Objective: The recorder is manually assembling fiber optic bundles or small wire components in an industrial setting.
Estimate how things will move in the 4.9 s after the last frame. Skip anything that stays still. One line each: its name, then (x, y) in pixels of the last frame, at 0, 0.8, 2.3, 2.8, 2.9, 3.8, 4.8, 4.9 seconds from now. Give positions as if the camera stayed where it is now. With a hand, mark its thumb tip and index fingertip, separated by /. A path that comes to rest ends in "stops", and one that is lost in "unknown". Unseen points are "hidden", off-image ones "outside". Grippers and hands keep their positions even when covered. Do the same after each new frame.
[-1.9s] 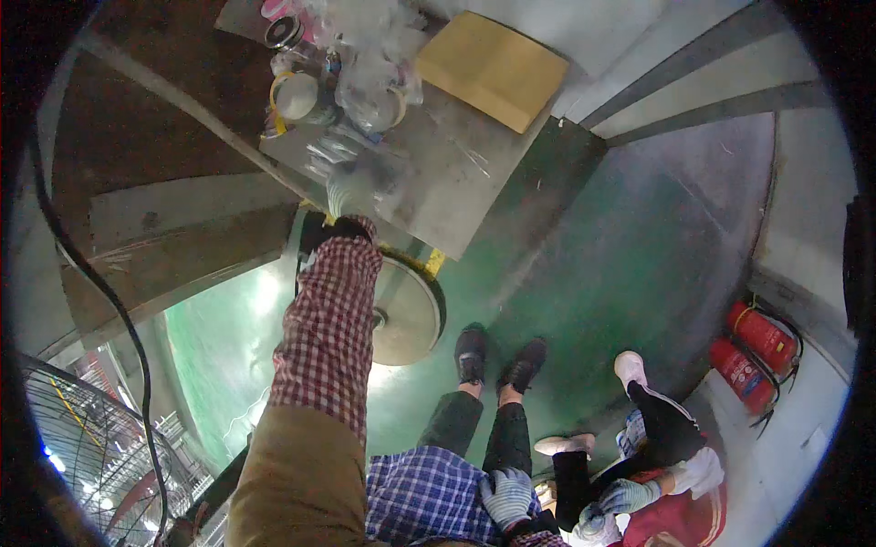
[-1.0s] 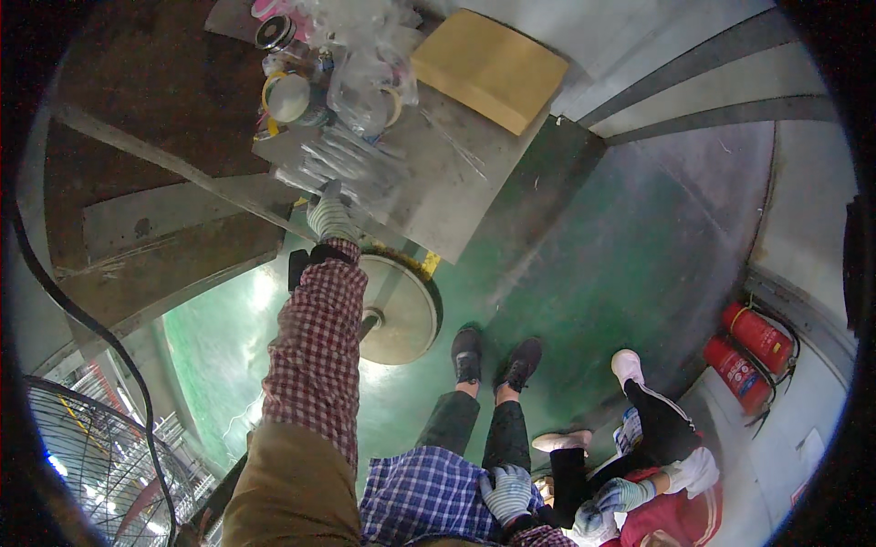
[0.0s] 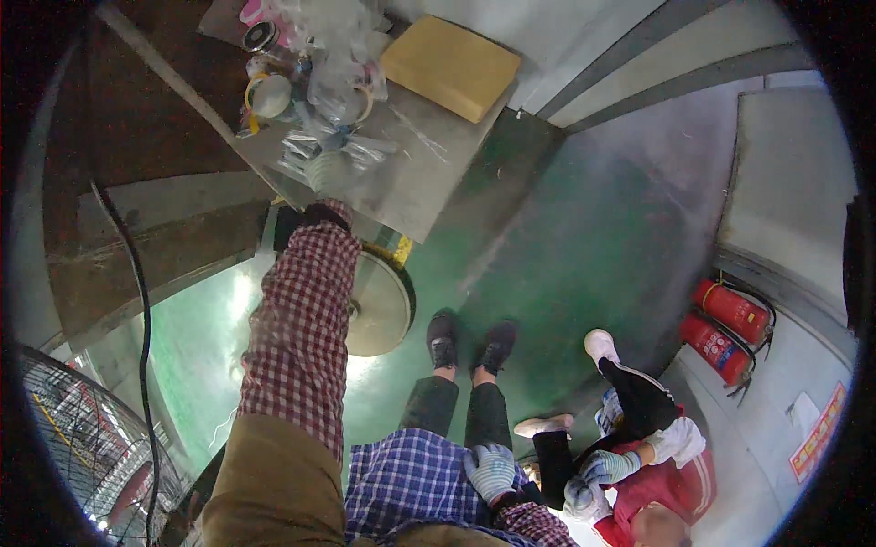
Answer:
bundle of thin silver wires: hidden (386, 274) (506, 501) outside outside outside outside outside
left hand: (346, 146)/(345, 151) (402, 273)/(395, 270) (501, 527)/(504, 510) outside outside outside outside outside
right hand: (466, 457)/(478, 451) (482, 466)/(491, 460) (499, 518)/(494, 500) outside outside outside outside outside

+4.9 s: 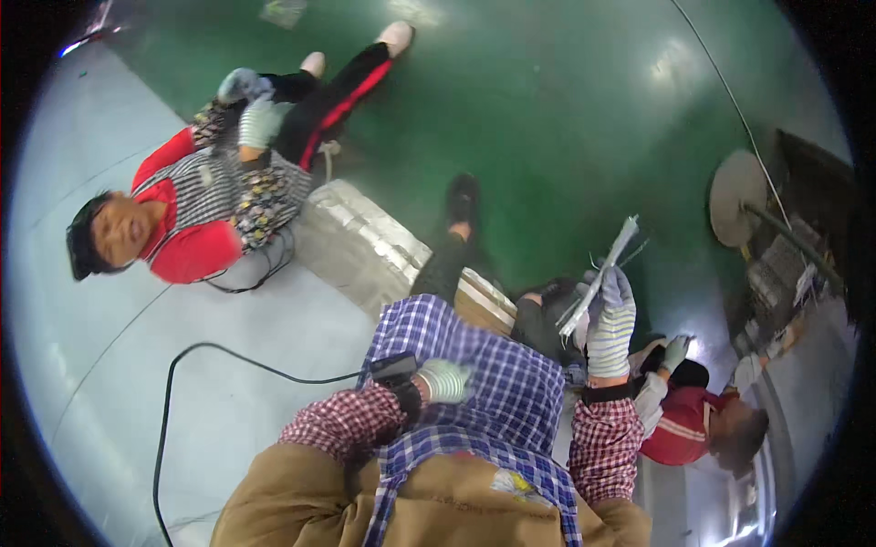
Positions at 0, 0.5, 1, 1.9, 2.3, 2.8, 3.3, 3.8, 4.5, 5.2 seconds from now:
bundle of thin silver wires: (600, 278) (594, 273) (628, 277) (557, 284) (478, 226) (494, 201) (485, 210) (432, 276) (604, 390) (571, 293)
left hand: (470, 391)/(467, 379) (484, 239)/(480, 227) (515, 283)/(526, 256) (427, 275)/(426, 250) (366, 220)/(385, 211) (429, 212)/(419, 188) (425, 221)/(421, 209) (387, 280)/(388, 268) (480, 344)/(494, 334) (521, 277)/(528, 254)
right hand: (611, 271)/(602, 262) (602, 269)/(593, 265) (630, 280)/(631, 270) (543, 289)/(544, 271) (455, 233)/(461, 215) (473, 210)/(485, 194) (469, 219)/(480, 206) (438, 296)/(445, 282) (595, 385)/(598, 379) (554, 292)/(561, 288)

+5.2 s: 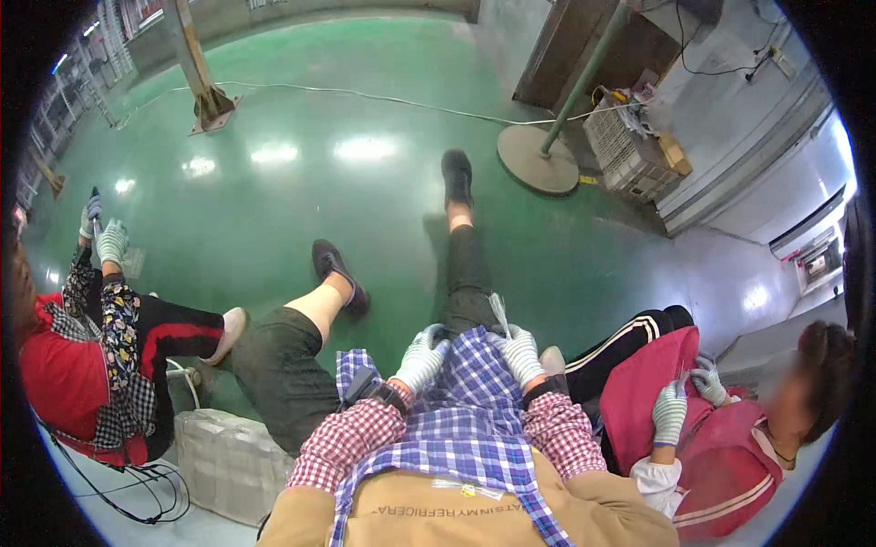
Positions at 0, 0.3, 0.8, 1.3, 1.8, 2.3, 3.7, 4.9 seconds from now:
bundle of thin silver wires: (504, 324) (503, 327) (537, 363) (573, 252) (444, 214) (400, 204) (510, 302) (378, 337)
left hand: (451, 346)/(442, 329) (449, 355)/(445, 350) (449, 397)/(445, 387) (347, 419)/(354, 408) (256, 268)/(273, 260) (355, 242)/(365, 240) (464, 375)/(465, 366) (388, 355)/(401, 344)
right hand: (490, 336)/(494, 332) (493, 339)/(495, 340) (526, 374)/(526, 373) (558, 252)/(534, 249) (417, 201)/(407, 212) (394, 200)/(356, 204) (519, 289)/(490, 268) (435, 333)/(424, 315)

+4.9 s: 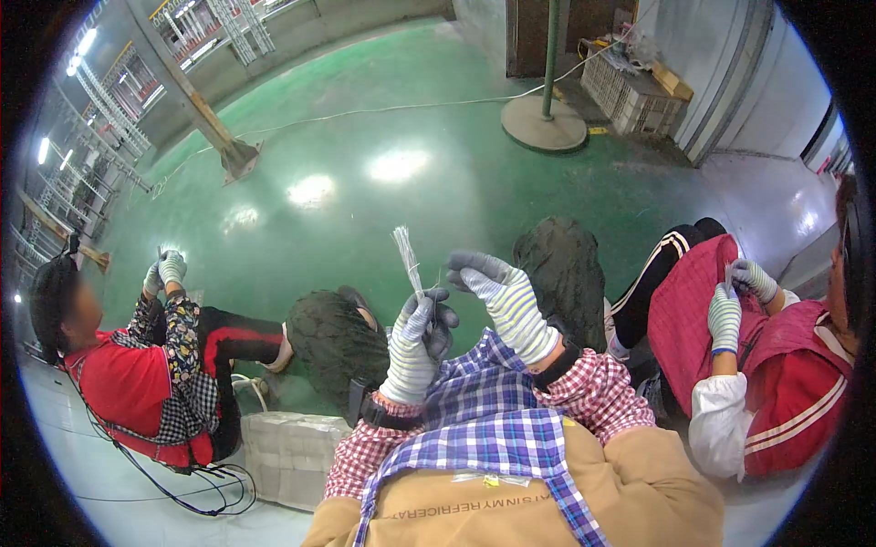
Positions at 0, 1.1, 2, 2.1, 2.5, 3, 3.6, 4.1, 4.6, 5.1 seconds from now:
bundle of thin silver wires: (418, 287) (451, 307) (447, 302) (448, 301) (439, 311) (437, 310) (443, 313) (437, 314) (453, 299) (446, 307)
left hand: (428, 301)/(441, 293) (448, 316)/(473, 317) (453, 316)/(465, 310) (446, 317)/(464, 312) (437, 323)/(469, 333) (435, 328)/(465, 336) (448, 325)/(474, 338) (438, 327)/(471, 337) (458, 316)/(470, 302) (451, 313)/(461, 304)
right hand: (467, 273)/(456, 260) (475, 266)/(468, 261) (495, 243)/(495, 243) (490, 251)/(488, 251) (470, 268)/(463, 267) (464, 284)/(454, 261) (460, 288)/(454, 286) (451, 286)/(447, 284) (463, 286)/(463, 286) (459, 305)/(461, 303)

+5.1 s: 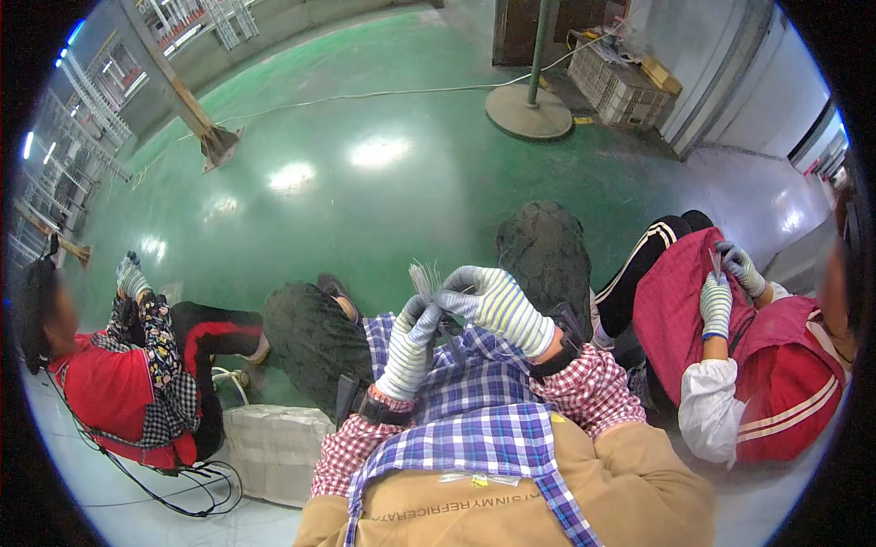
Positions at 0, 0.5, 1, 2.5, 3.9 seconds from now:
left hand: (434, 307)/(443, 297) (432, 304)/(437, 301) (419, 301)/(426, 301) (446, 310)/(451, 311) (445, 315)/(453, 318)
right hand: (442, 299)/(445, 297) (444, 291)/(443, 287) (450, 284)/(450, 279) (482, 250)/(484, 252) (446, 263)/(442, 249)

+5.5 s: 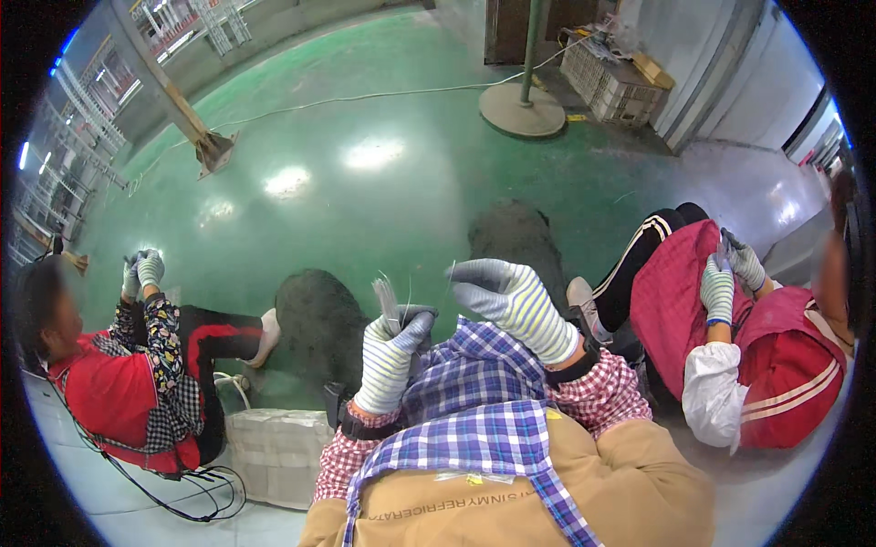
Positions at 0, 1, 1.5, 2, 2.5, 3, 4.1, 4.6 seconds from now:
bundle of thin silver wires: (393, 319) (393, 288) (373, 142) (374, 159) (369, 157) (384, 163) (390, 174) (369, 164)
thin silver wire strand: hidden hidden hidden hidden hidden hidden (462, 115) (435, 158)
left hand: (427, 317)/(431, 315) (434, 288)/(438, 278) (394, 128)/(406, 136) (394, 149)/(399, 160) (388, 145)/(395, 153) (402, 152)/(412, 160) (411, 170)/(414, 183) (375, 138)/(400, 147)
right hand: (461, 292)/(454, 279) (447, 277)/(443, 273) (411, 127)/(405, 126) (413, 128)/(412, 130) (402, 140)/(394, 129) (408, 146)/(408, 152) (496, 69)/(491, 76) (453, 99)/(440, 108)

